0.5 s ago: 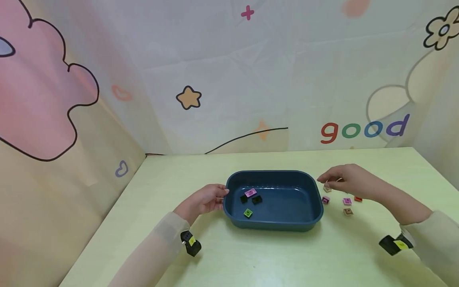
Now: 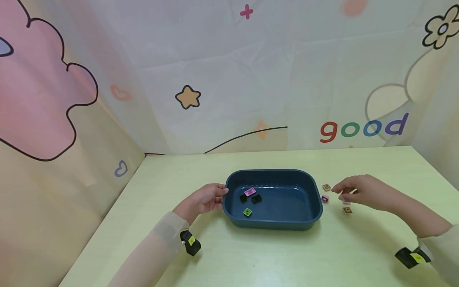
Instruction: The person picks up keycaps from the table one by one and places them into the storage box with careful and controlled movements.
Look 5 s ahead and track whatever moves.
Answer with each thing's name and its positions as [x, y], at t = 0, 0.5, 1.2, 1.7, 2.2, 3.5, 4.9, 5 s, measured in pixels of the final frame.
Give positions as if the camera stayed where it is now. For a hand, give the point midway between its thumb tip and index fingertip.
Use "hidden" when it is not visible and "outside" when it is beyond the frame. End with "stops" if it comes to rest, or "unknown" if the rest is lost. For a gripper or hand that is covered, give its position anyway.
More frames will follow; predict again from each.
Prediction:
tan keycap: [347, 210] [347, 210] [347, 210] [347, 211] [347, 210] [350, 193] [338, 176] [336, 173]
right hand: [331, 192] [341, 202] [344, 204] [343, 206] [342, 207] [344, 194] [332, 177] [331, 174]

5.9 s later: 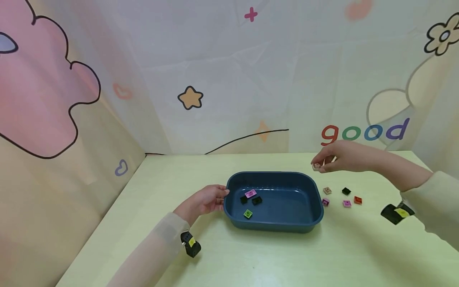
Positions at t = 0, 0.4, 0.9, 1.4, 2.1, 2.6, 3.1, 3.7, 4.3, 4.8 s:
tan keycap: [316, 167] [298, 166] [280, 166] [271, 170] [263, 178] [262, 183] [261, 188] [263, 193] [265, 197] [269, 197]
right hand: [312, 168] [295, 168] [278, 167] [270, 170] [263, 177] [262, 181] [260, 185] [262, 190] [265, 195] [268, 196]

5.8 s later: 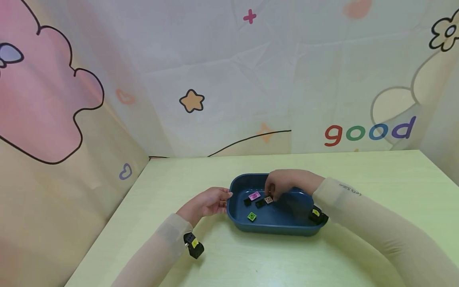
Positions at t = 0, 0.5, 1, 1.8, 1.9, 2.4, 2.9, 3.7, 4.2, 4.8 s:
right hand: [269, 193] [275, 180] [305, 179] [344, 189] [348, 191] [357, 199] [363, 199] [361, 198] stops

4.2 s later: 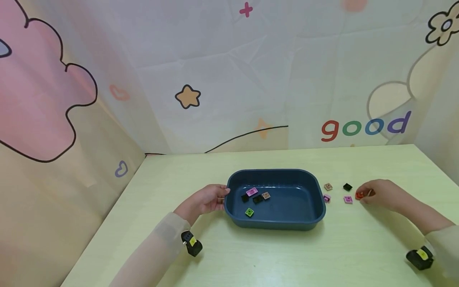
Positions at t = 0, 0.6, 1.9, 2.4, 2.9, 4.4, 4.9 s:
red keycap: [359, 195] [359, 191] [362, 173] [358, 167] [354, 161] [300, 147] [278, 151]
right hand: [355, 194] [355, 191] [357, 174] [352, 169] [348, 164] [298, 150] [277, 153]

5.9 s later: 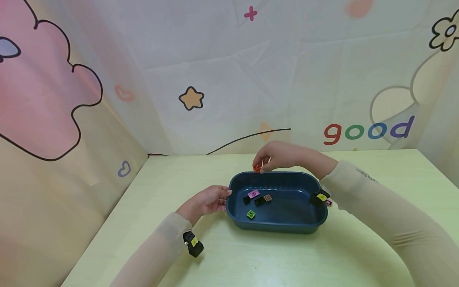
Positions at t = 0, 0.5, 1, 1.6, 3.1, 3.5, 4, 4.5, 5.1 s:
red keycap: [257, 169] [250, 181] [246, 194] [242, 203] [241, 209] stops
right hand: [258, 169] [250, 181] [247, 191] [242, 199] [242, 199] [248, 192] [262, 177] [302, 169] [338, 179]

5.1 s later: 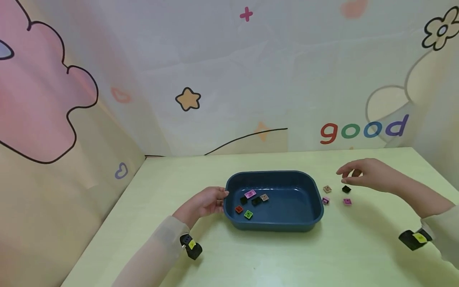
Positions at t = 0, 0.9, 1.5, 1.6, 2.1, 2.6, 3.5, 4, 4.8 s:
pink keycap: [347, 202] [347, 202] [347, 201] [347, 201] [347, 201] [351, 195] [350, 180] [344, 173] [328, 164]
right hand: [335, 177] [345, 197] [342, 200] [342, 200] [343, 198] [346, 193] [344, 179] [339, 174] [323, 165]

